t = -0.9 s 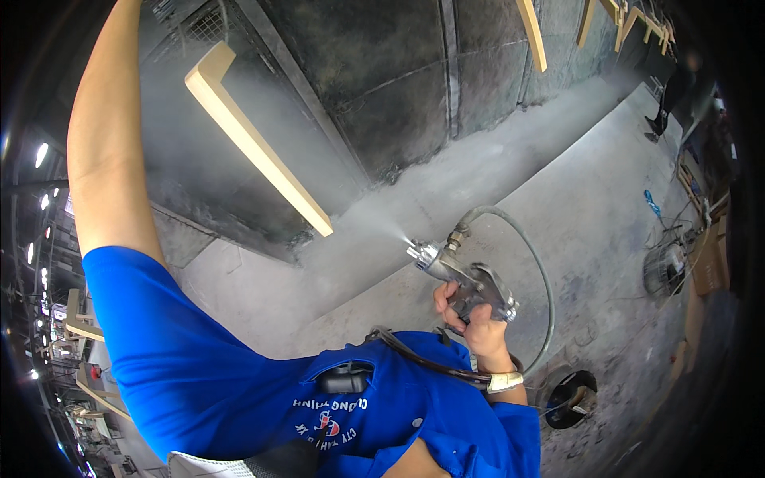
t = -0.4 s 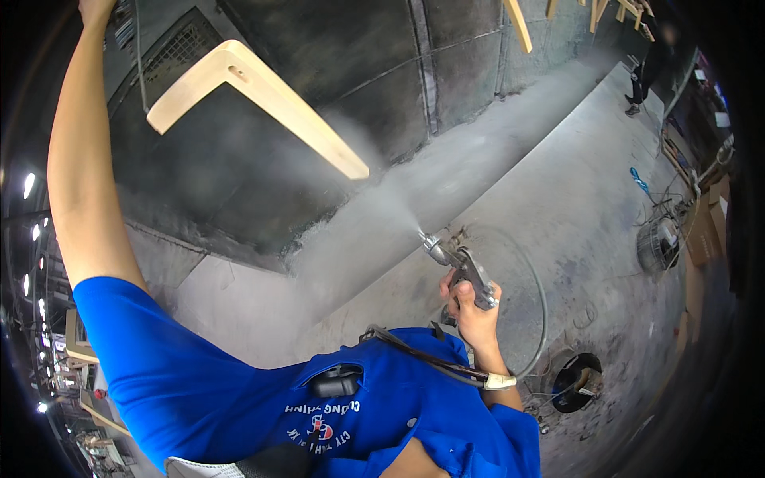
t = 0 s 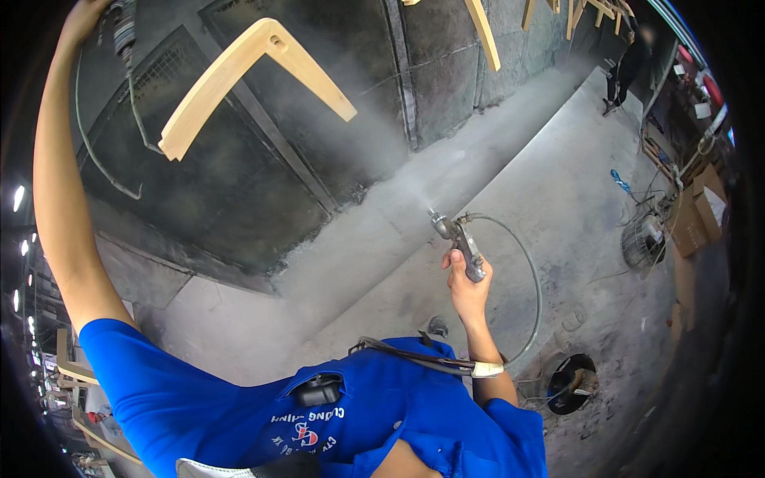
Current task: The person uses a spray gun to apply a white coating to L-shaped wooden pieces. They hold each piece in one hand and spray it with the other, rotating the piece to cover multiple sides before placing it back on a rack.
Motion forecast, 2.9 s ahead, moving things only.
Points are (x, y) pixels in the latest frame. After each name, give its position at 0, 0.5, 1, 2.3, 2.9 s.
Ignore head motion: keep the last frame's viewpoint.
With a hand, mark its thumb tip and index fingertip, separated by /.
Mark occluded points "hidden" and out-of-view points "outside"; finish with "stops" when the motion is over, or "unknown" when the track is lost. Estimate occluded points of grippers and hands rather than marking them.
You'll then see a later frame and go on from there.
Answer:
metal spray gun: (459, 241) (391, 261) (394, 207) (485, 204) (375, 294)
L-shaped wooden piece: (257, 42) (262, 51) (291, 75) (365, 46) (365, 46)
metal wire hanger hook: (129, 78) (139, 89) (213, 73) outside outside
spray gun hose: (535, 323) (522, 281) (498, 296) (508, 296) (453, 324)
right hand: (451, 248)/(448, 260) (389, 296)/(400, 248) (384, 217)/(389, 228) (488, 208)/(486, 221) (376, 300)/(381, 299)

